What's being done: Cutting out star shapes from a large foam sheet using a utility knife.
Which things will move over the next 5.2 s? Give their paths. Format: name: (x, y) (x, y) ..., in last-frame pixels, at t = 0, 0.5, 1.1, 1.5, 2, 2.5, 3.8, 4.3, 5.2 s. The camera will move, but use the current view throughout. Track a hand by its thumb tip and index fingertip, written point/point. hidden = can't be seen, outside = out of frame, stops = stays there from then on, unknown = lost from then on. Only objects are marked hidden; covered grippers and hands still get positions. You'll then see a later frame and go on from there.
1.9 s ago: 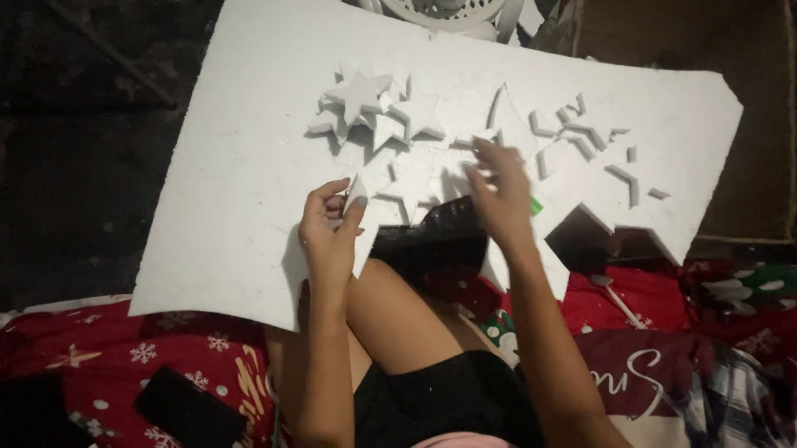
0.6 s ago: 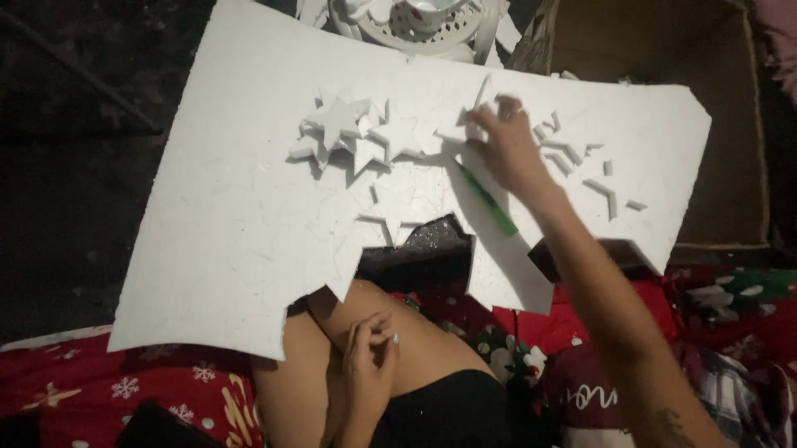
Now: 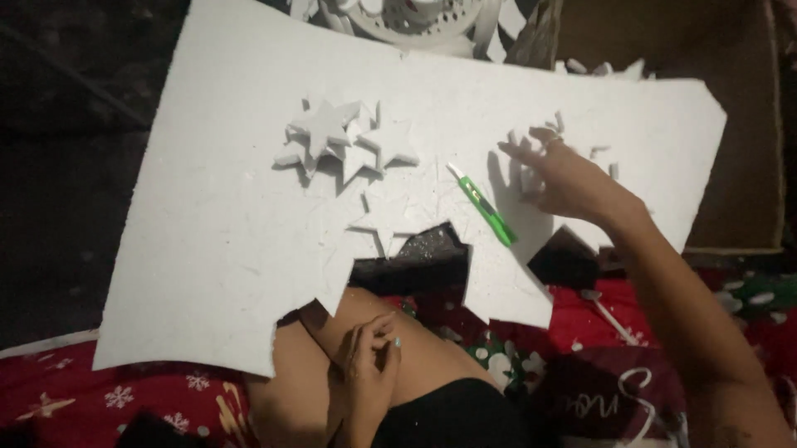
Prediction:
green utility knife: (483, 207) (483, 207) (483, 207) (483, 207) (483, 207) (483, 207) (459, 259) (444, 241) (442, 225)
small white foam scrap: (522, 162) (522, 162) (532, 156) (532, 155) (523, 147) (662, 5) hidden hidden hidden
left hand: (390, 341)/(393, 317) (393, 348)/(395, 326) (392, 351)/(394, 327) (392, 350)/(393, 327) (389, 350)/(389, 328) (389, 345)/(386, 322) (382, 231)/(345, 207) (393, 226)/(382, 209) (404, 221)/(397, 207)
right hand: (531, 201)/(500, 145) (524, 192)/(512, 166) (523, 193)/(528, 172) (540, 182)/(531, 160) (525, 156)/(524, 146) (647, 26)/outside (459, 265)/(450, 252) (445, 265)/(444, 230) (457, 262)/(448, 220)

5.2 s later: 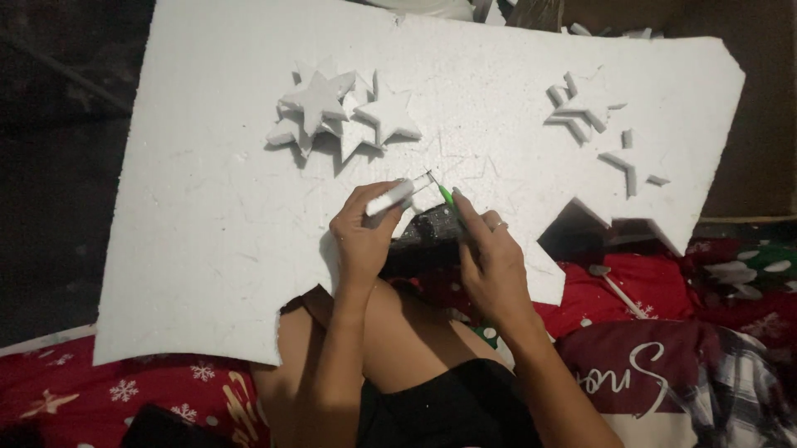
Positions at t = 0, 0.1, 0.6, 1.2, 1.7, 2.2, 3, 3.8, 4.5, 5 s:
green utility knife: (450, 202) (454, 198) (434, 214) (431, 212) (430, 215) (435, 225) (449, 206) (444, 227) (449, 231) (419, 229)
white foam star: (394, 197) (388, 188) (390, 201) (390, 201) (388, 202) (389, 201) (391, 204) (393, 200) (374, 186) (368, 188)
left hand: (408, 199)/(401, 183) (399, 202)/(382, 184) (397, 201)/(374, 181) (394, 199)/(371, 182) (393, 198)/(371, 182) (392, 198)/(371, 180) (393, 203)/(379, 179) (400, 212)/(388, 195) (389, 203)/(350, 183) (369, 198)/(344, 183)
right hand: (466, 240)/(455, 196) (469, 240)/(462, 191) (442, 262)/(439, 215) (439, 259)/(435, 212) (438, 263)/(435, 214) (445, 279)/(442, 229) (453, 235)/(447, 212) (449, 249)/(444, 214) (450, 241)/(447, 214) (424, 246)/(418, 219)

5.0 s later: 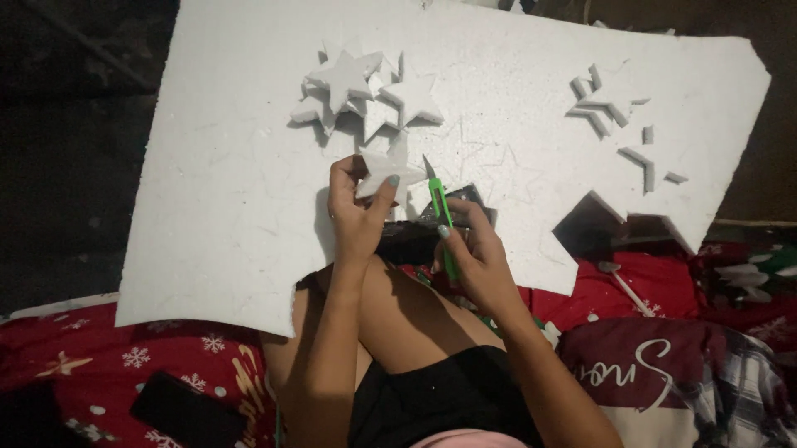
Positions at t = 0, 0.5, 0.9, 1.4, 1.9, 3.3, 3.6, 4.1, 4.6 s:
green utility knife: (441, 209) (447, 196) (453, 210) (445, 207) (441, 208) (433, 207) (432, 205) (425, 206) (437, 197)
white foam star: (389, 169) (396, 181) (404, 180) (404, 177) (401, 177) (403, 172) (403, 171) (401, 171) (395, 172)
left hand: (391, 178)/(367, 162) (414, 193)/(395, 178) (410, 188)/(393, 176) (411, 186)/(390, 176) (411, 185)/(390, 176) (411, 182)/(394, 178) (412, 182)/(393, 178) (403, 184)/(391, 176) (409, 187)/(377, 160)
right hand: (444, 227)/(438, 200) (453, 228)/(447, 193) (457, 223)/(451, 198) (448, 219)/(445, 197) (445, 219)/(439, 199) (438, 225)/(429, 200) (435, 224)/(426, 201) (429, 215)/(420, 195) (438, 209)/(432, 190)

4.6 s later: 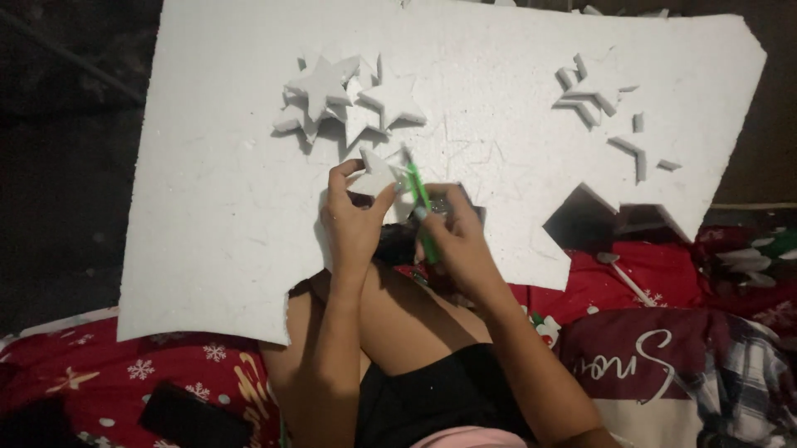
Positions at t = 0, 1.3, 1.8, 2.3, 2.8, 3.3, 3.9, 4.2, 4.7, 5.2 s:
green utility knife: (420, 199) (386, 184) (390, 185) (393, 184) (397, 187) (400, 187) (414, 175) (439, 153) (451, 167) (415, 191)
white foam star: (377, 175) (383, 177) (383, 177) (383, 177) (383, 177) (383, 176) (381, 175) (382, 171) (393, 178) (392, 176)
left hand: (393, 190)/(359, 165) (375, 195)/(367, 169) (376, 193)/(370, 169) (378, 190)/(371, 168) (380, 189)/(372, 169) (382, 188)/(371, 169) (378, 183)/(368, 167) (372, 187)/(358, 172) (384, 187)/(376, 168) (386, 187)/(374, 169)
right hand: (421, 211)/(415, 192) (409, 231)/(390, 188) (415, 233)/(396, 189) (418, 228)/(396, 186) (422, 234)/(402, 186) (428, 234)/(408, 190) (434, 213)/(419, 171) (445, 179)/(448, 151) (458, 196)/(457, 162) (430, 214)/(418, 186)

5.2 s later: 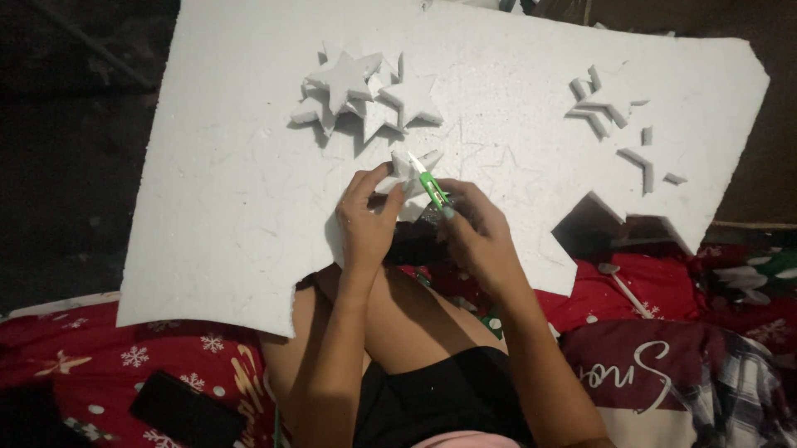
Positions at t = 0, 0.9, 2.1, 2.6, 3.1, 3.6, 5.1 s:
green utility knife: (432, 189) (471, 120) (422, 214) (430, 193) (420, 198) (413, 185) (415, 191)
white foam star: (408, 173) (411, 175) (390, 176) stops
left hand: (402, 184)/(391, 165) (399, 184)/(390, 169) (400, 183)/(378, 174) (400, 185)/(383, 167) stops
right hand: (446, 212)/(435, 184) (458, 137)/(459, 129) (430, 229)/(412, 211) (429, 224)/(431, 184) (426, 227)/(417, 191) (423, 227)/(414, 187) (428, 239)/(422, 197)

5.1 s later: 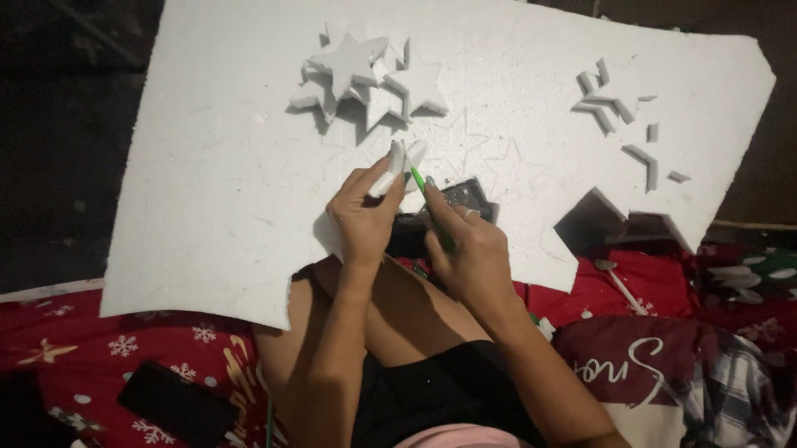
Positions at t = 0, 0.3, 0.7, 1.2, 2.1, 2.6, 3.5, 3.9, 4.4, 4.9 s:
green utility knife: (420, 183) (418, 181) (418, 179) (448, 167) (443, 180) (439, 180) (426, 187) (424, 187) (459, 154) (439, 168)
left hand: (399, 177)/(389, 156) (399, 176)/(388, 156) (401, 174)/(388, 154) (398, 172)/(385, 154) (401, 172)/(387, 155) (400, 172)/(387, 155) (396, 173)/(384, 157) (396, 170)/(386, 151) (390, 163)/(373, 150) (407, 176)/(393, 168)
right hand: (431, 232)/(426, 189) (428, 231)/(422, 188) (429, 230)/(422, 185) (457, 198)/(458, 158) (451, 196)/(445, 171) (446, 194)/(441, 169) (435, 210)/(429, 182) (432, 205)/(427, 178) (471, 188)/(470, 151) (452, 207)/(447, 165)

